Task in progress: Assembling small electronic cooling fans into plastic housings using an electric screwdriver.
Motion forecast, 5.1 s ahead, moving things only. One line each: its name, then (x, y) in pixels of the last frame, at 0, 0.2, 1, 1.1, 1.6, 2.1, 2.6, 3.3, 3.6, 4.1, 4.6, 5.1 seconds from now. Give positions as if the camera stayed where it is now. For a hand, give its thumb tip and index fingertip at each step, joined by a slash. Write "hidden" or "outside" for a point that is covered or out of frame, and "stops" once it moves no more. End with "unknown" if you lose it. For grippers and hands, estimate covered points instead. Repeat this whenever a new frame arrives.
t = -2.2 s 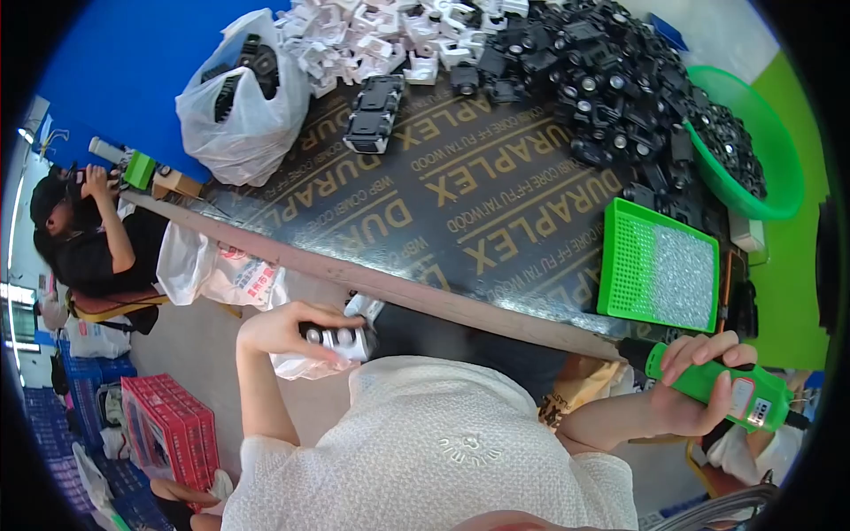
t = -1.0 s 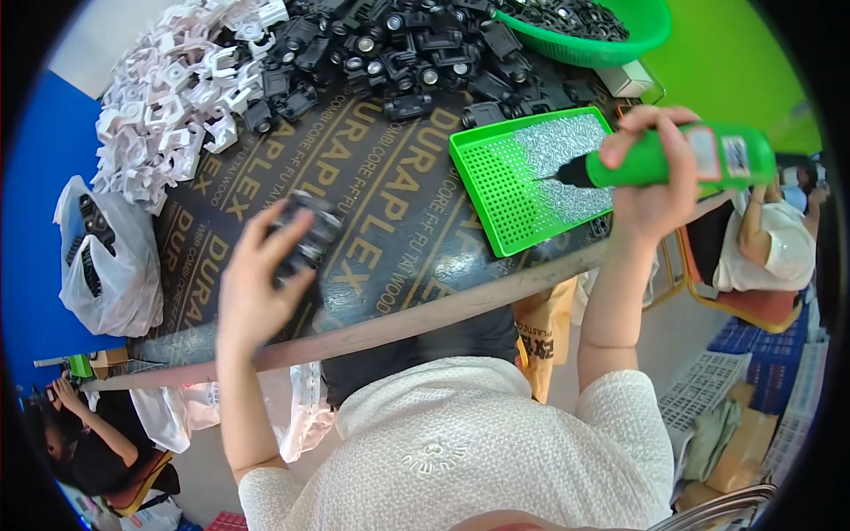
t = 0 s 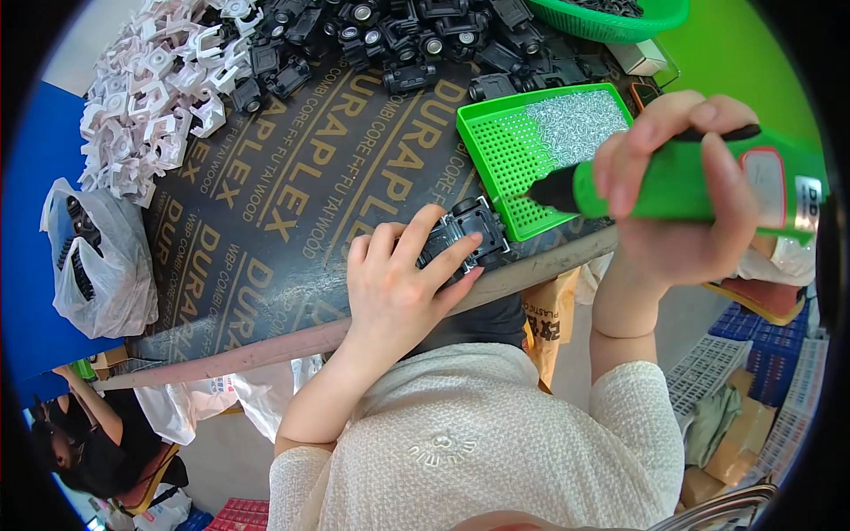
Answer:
green electric screwdriver: (677, 186) (659, 181) (626, 126) (699, 178) (686, 173) (685, 175) (646, 194) (597, 134) (688, 189) (685, 171) (678, 166) (669, 232)
right hand: (727, 165)/(705, 108) (666, 156)/(636, 105) (533, 126)/(513, 88) (718, 152)/(692, 98) (672, 147)/(660, 127) (668, 149)/(655, 133) (670, 167)/(639, 104) (478, 160)/(489, 131) (725, 168)/(703, 110) (675, 140)/(661, 128) (663, 138)/(653, 125) (684, 219)/(662, 154)

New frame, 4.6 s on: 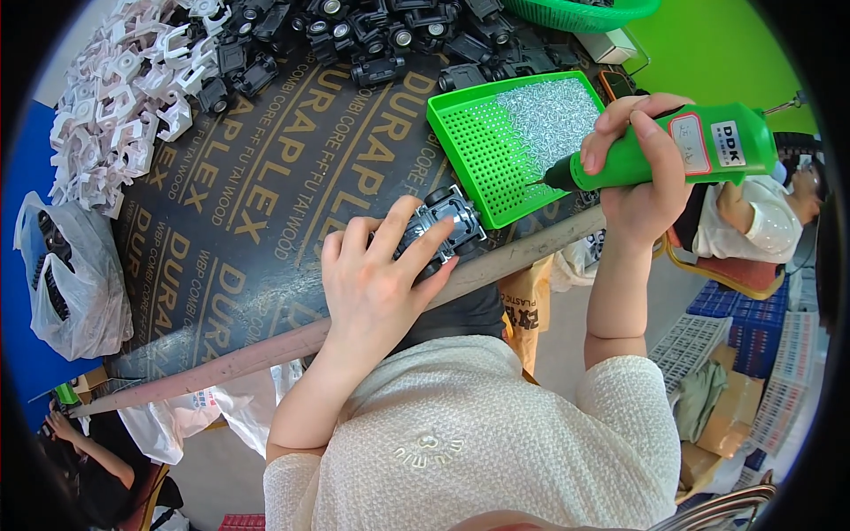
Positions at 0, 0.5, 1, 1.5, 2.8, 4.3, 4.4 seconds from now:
green electric screwdriver: (661, 149) (663, 208) (639, 169) (672, 171) (625, 216) (699, 191) (695, 185)
left hand: (440, 261)/(446, 228) (442, 260)/(446, 223) (442, 262)/(446, 223) (440, 260)/(442, 224) (444, 260)/(443, 222) (468, 279)/(464, 214) (467, 277)/(463, 214)
right hand: (646, 121)/(635, 109) (677, 196)/(653, 132) (549, 177)/(551, 139) (663, 142)/(653, 124) (558, 206)/(558, 157) (716, 166)/(709, 129) (706, 151)/(699, 120)

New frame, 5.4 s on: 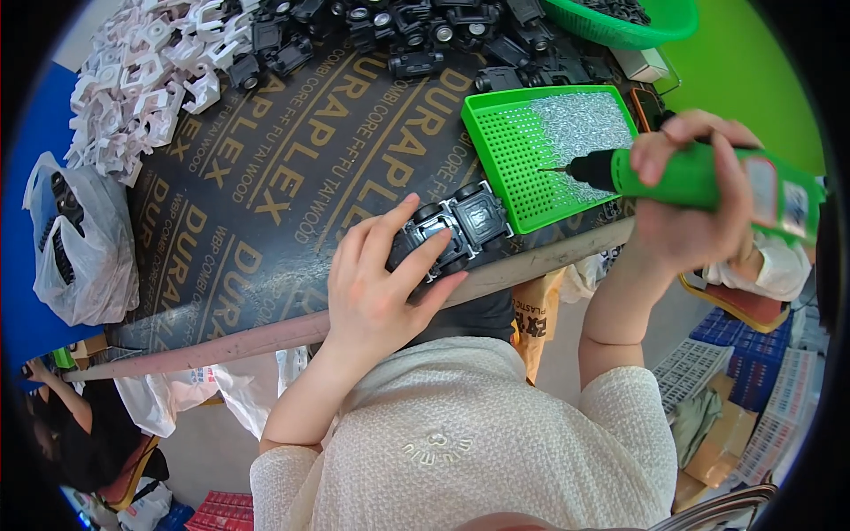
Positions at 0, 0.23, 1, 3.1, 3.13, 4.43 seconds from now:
green electric screwdriver: (696, 182) (645, 213) (607, 147) (556, 104) (565, 109) (655, 235)
right hand: (725, 155)/(710, 118) (688, 194)/(663, 125) (461, 169)/(476, 134) (386, 165)/(408, 129) (387, 173)/(409, 136) (702, 228)/(679, 161)

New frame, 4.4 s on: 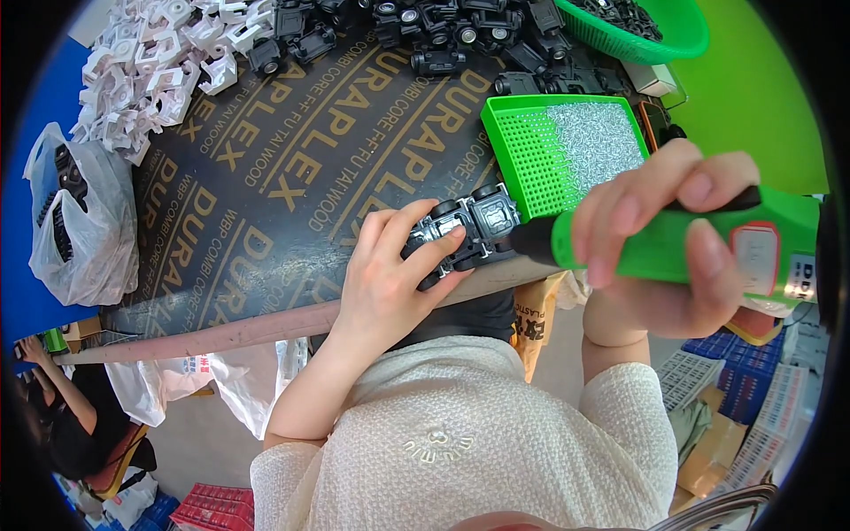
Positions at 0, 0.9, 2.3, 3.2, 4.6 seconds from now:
green electric screwdriver: (677, 239) (671, 194) (680, 258) (665, 291) (678, 351)
left hand: (454, 272)/(459, 236) (449, 269)/(452, 234) (455, 269)/(449, 230) (463, 272)/(454, 216) (437, 282)/(406, 196)
right hand: (717, 235)/(702, 175) (557, 212)/(570, 175) (730, 250)/(721, 184) (707, 277)/(692, 208) (708, 329)/(721, 266)

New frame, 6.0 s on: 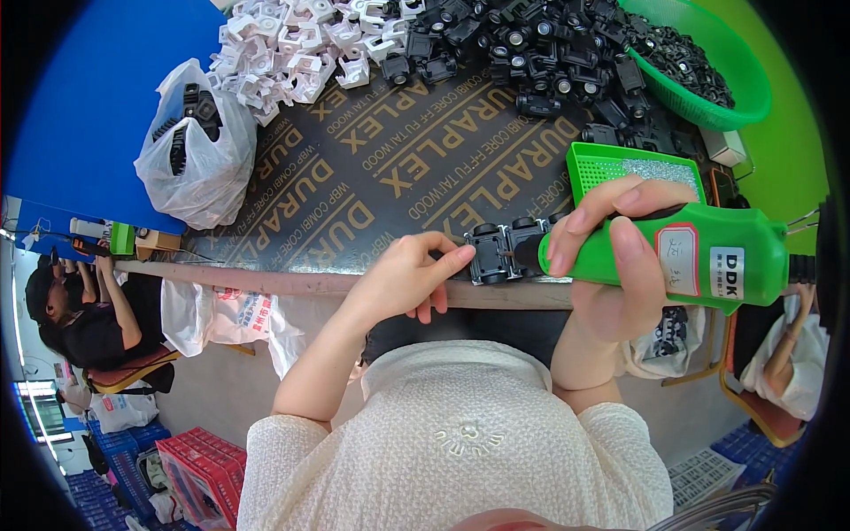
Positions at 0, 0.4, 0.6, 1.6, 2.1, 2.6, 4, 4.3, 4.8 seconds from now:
green electric screwdriver: (657, 250) (654, 250) (655, 250) (658, 254) (655, 258) (651, 260) (739, 280) (734, 198) (719, 167)
left hand: (473, 249)/(453, 264) (469, 260)/(449, 274) (464, 266)/(445, 271) (464, 266)/(447, 279) (451, 252)/(448, 257) (447, 256)/(460, 271) (477, 287)/(474, 264) (475, 282)/(478, 266) (474, 303)/(483, 269)
right hand: (622, 225)/(626, 190) (631, 225)/(629, 186) (626, 229)/(639, 194) (624, 236)/(640, 199) (638, 240)/(642, 195) (633, 243)/(647, 197) (789, 282)/(788, 236) (742, 169)/(732, 160) (709, 134)/(703, 134)

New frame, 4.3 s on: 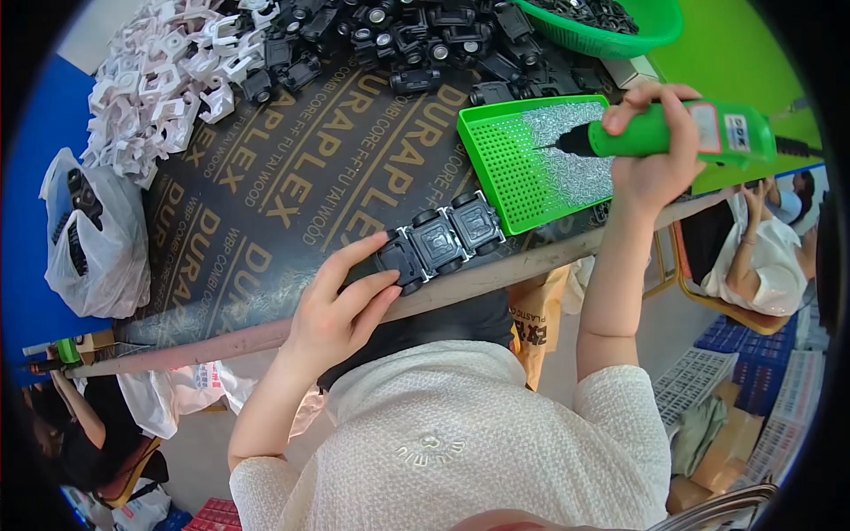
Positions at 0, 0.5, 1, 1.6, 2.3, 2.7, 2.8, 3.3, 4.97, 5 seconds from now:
green electric screwdriver: (668, 133) (645, 104) (638, 95) (521, 213) (481, 178) (683, 134) (666, 129) (648, 116) (579, 193) (622, 198)
row of black toy cars: (440, 243) (439, 238) (428, 238) (408, 245) (411, 255) (432, 241) (431, 239) (438, 239) (419, 249) (421, 248)
left hand: (396, 289)/(393, 273) (403, 310)/(400, 275) (402, 304)/(405, 275) (415, 301)/(404, 265) (411, 298)/(399, 291) (405, 302)/(391, 294) (403, 299)/(390, 293) (397, 299)/(388, 292) (405, 297)/(397, 290) (405, 296)/(397, 290)
right hand: (673, 102)/(660, 92) (628, 69)/(621, 71) (635, 68)/(625, 65) (557, 184)/(504, 127) (383, 193)/(388, 160) (691, 102)/(676, 73) (671, 96)/(656, 81) (634, 82)/(631, 81) (606, 162)/(551, 102) (675, 174)/(628, 113)

